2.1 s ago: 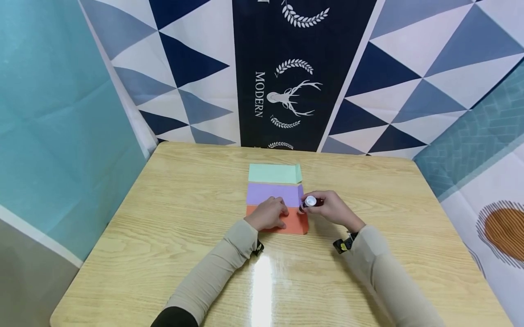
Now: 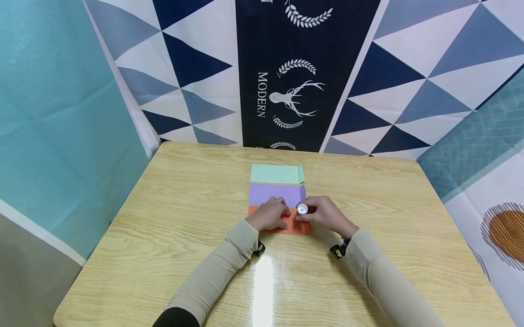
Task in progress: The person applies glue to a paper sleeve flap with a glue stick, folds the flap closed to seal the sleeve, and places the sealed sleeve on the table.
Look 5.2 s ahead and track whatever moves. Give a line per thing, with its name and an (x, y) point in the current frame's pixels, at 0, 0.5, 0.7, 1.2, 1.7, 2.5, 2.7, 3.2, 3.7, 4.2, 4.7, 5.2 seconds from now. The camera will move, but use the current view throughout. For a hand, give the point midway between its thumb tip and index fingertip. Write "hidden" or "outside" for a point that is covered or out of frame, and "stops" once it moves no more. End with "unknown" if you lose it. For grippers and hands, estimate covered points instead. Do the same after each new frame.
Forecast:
glue stick: (300, 212) (301, 222) (301, 220) (300, 210) (301, 220) (309, 207) (311, 203) (320, 196) (326, 194) (330, 194) stops
left hand: (298, 223) (299, 223) (298, 222) (298, 222) (298, 222) (298, 220) (297, 221) (298, 222) (303, 220) (310, 217) (316, 217) (316, 223)
right hand: (305, 215) (305, 227) (304, 222) (303, 212) (304, 224) (312, 208) (314, 203) (324, 195) (330, 193) (334, 191) stops

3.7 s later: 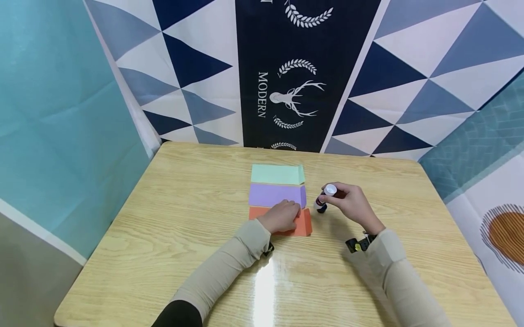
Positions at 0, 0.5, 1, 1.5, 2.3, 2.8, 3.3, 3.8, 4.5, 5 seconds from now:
left hand: (303, 221) (310, 218) (316, 218) (315, 224) (308, 227) (306, 228) (307, 231) (307, 230) (305, 224) (308, 232)

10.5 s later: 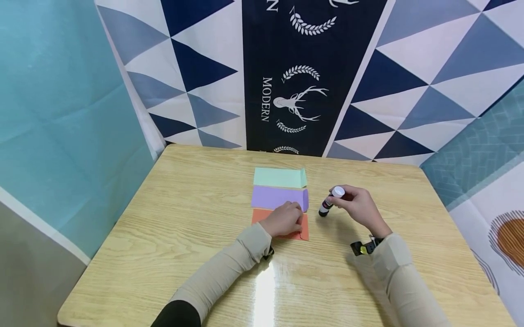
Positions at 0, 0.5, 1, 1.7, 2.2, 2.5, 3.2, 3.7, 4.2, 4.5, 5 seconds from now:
glue stick: (332, 199) (331, 198) (330, 198) (329, 195) (317, 186) (311, 185) (304, 184) (303, 188) (305, 198) (309, 192) (303, 185)
left hand: (308, 228) (301, 203) stops
right hand: (337, 196) (337, 195) (336, 196) (335, 191) (322, 184) (317, 184) (309, 184) (308, 190) (309, 202) (314, 193) (309, 186)

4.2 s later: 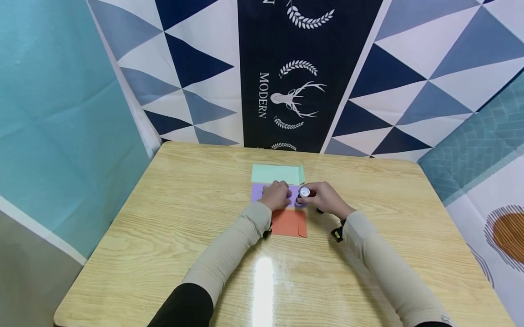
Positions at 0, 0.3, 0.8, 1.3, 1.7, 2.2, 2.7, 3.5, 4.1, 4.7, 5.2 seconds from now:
glue stick: (303, 195) (307, 189) (301, 181) (301, 191) (304, 197) (302, 181) (301, 188) (304, 198) (312, 190) (321, 183) (328, 182)
left hand: (300, 199) (300, 200) (300, 200) (300, 200) (300, 201) (300, 199) (301, 199) (300, 199) (300, 198) (303, 193) (308, 191)
right hand: (307, 199) (312, 189) (306, 182) (306, 194) (309, 199) (307, 182) (306, 192) (309, 201) (318, 189) (326, 182) (334, 181)

